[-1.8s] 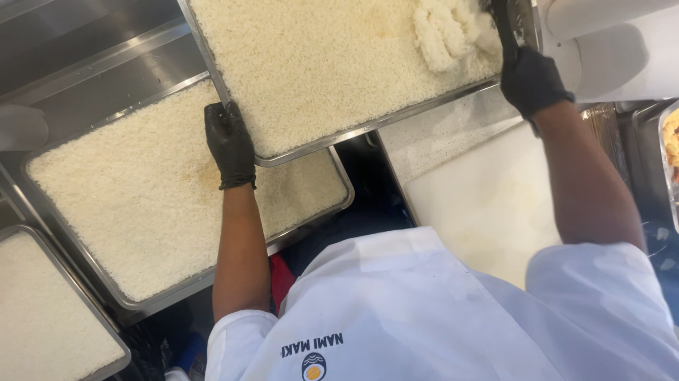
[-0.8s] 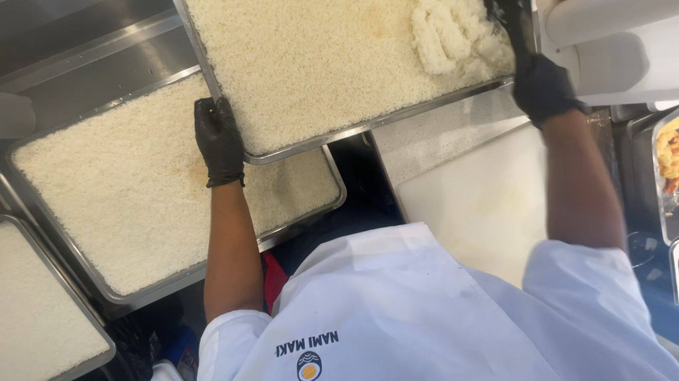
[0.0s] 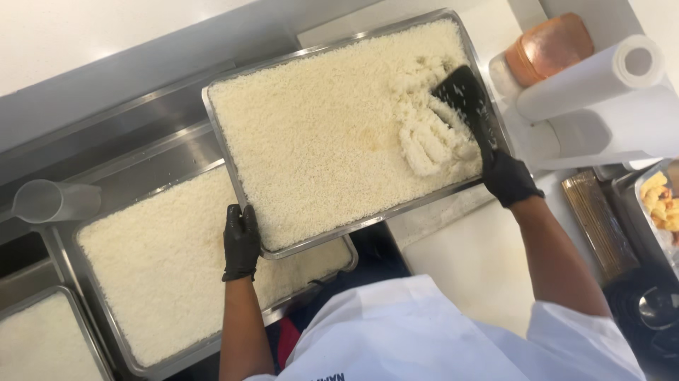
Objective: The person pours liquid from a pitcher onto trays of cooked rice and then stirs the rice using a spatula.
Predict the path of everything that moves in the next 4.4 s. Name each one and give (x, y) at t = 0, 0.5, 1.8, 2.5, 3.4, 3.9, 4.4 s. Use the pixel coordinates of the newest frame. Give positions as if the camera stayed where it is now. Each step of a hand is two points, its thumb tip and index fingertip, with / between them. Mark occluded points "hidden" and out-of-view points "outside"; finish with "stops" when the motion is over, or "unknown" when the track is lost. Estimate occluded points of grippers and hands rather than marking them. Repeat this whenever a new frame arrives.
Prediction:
black plastic spatula: (480, 129) (474, 103) (442, 115) (472, 102) (488, 139) (467, 132) (482, 140)
metal tray of cooked rice: (350, 134) (339, 131) (340, 147) stops
right hand: (487, 146)/(491, 158) (484, 123)/(492, 130) (456, 151)/(467, 149) (477, 122)/(478, 128) (500, 173)/(497, 170) (478, 158)/(480, 168) (490, 159)/(499, 174)

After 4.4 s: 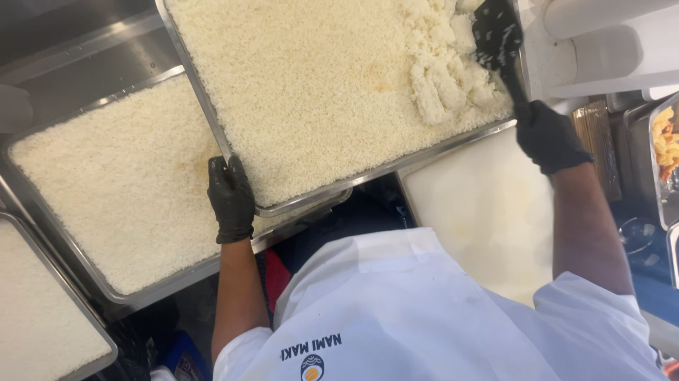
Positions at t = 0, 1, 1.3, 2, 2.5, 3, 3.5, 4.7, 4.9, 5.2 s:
black plastic spatula: (510, 76) outside outside outside (461, 40) (480, 19) (504, 38) (481, 53) (480, 34) (504, 33)
right hand: (516, 101)/(521, 118) outside/(576, 0) outside (497, 25)/(515, 23) (473, 75)/(488, 77) (485, 36)/(496, 46) (506, 57)/(515, 71) (490, 81)/(503, 83) (485, 56)/(493, 58) (509, 59)/(517, 71)

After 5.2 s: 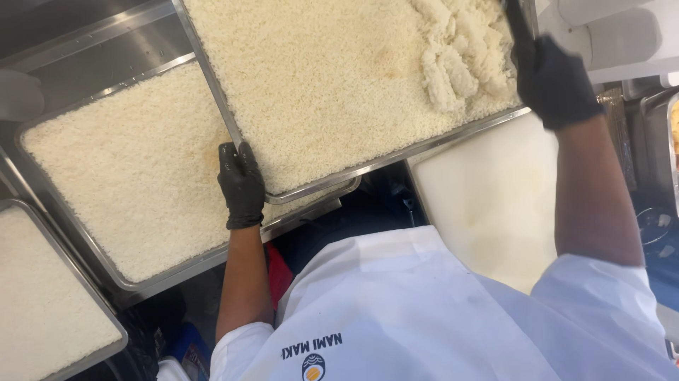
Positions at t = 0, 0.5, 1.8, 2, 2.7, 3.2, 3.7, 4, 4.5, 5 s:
black plastic spatula: (517, 23) (485, 23) (546, 98) (506, 89) (533, 67) (505, 91) (512, 120) (500, 64) (466, 86) (451, 97)
metal tray of cooked rice: (352, 59) (349, 65) (347, 68) (343, 68) (347, 70) (345, 66) (349, 69) (354, 70) (353, 73) (348, 72)
right hand: (521, 50)/(528, 63) (489, 39)/(503, 45) (553, 129)/(557, 141) (509, 115)/(516, 119) (531, 88)/(539, 97) (513, 127)/(519, 131) (520, 149)/(533, 153) (503, 102)/(512, 102) (481, 120)/(491, 123) (466, 131)/(479, 132)

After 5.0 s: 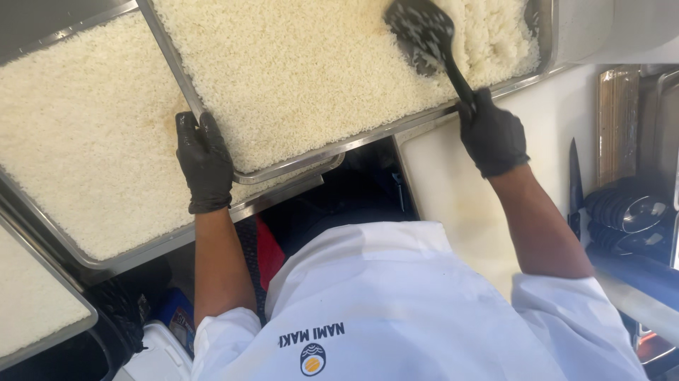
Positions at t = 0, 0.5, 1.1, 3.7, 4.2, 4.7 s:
black plastic spatula: (449, 64) (461, 55) (449, 30) hidden outside outside
metal tray of cooked rice: (334, 30) (335, 28) (334, 24) (345, 23) (335, 17) (344, 14)
right hand: (463, 103)/(477, 105) (468, 96)/(485, 87) (452, 61)/(469, 56) unknown

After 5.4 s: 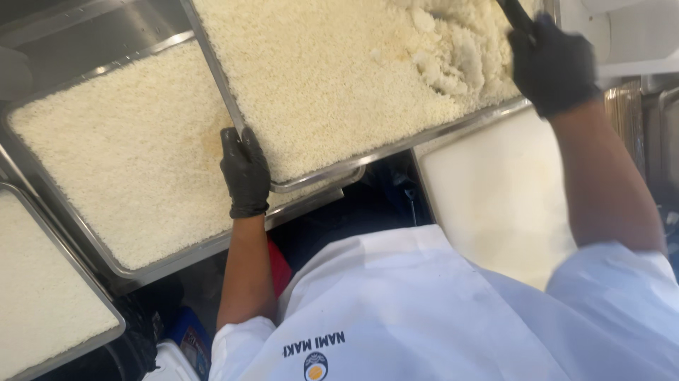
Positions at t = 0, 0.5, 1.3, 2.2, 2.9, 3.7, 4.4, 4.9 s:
black plastic spatula: (515, 13) (499, 32) (446, 96) (464, 66) (474, 82) (560, 79) (513, 68) (513, 60)
metal tray of cooked rice: (363, 44) (356, 40) (344, 46) (355, 55) (346, 47) (348, 43) (346, 47) (347, 50)
left hand: (246, 129)/(243, 133) (241, 130)/(240, 136) (237, 129)/(236, 133) (238, 140)/(236, 145) (233, 129)/(231, 134) (233, 128)/(231, 131) (237, 129)/(233, 132) (241, 129)/(238, 133)
right hand: (514, 38)/(530, 47) (507, 54)/(515, 71) (458, 137)/(476, 138) (474, 84)/(476, 100) (491, 124)/(508, 125) (557, 112)/(578, 119) (521, 89)/(538, 89) (541, 44)/(559, 50)

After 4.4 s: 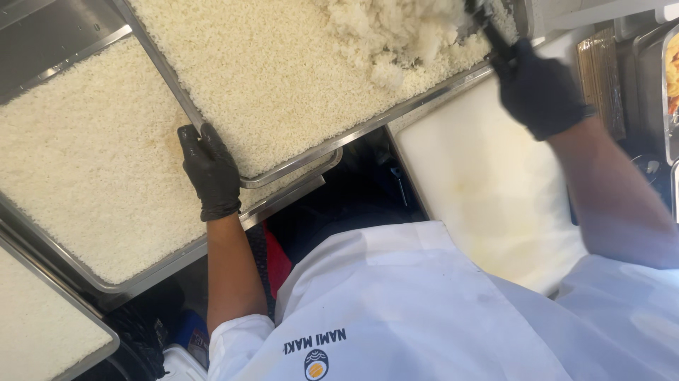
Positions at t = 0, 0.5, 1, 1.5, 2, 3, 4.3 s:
black plastic spatula: (491, 34) (490, 26) (490, 20) (456, 40) (439, 23) outside (483, 1)
right hand: (501, 56)/(519, 55) (519, 6)/(539, 11) (487, 33)/(485, 49) (462, 72)/(475, 65) (458, 47)/(467, 49) outside (489, 18)/(503, 24)

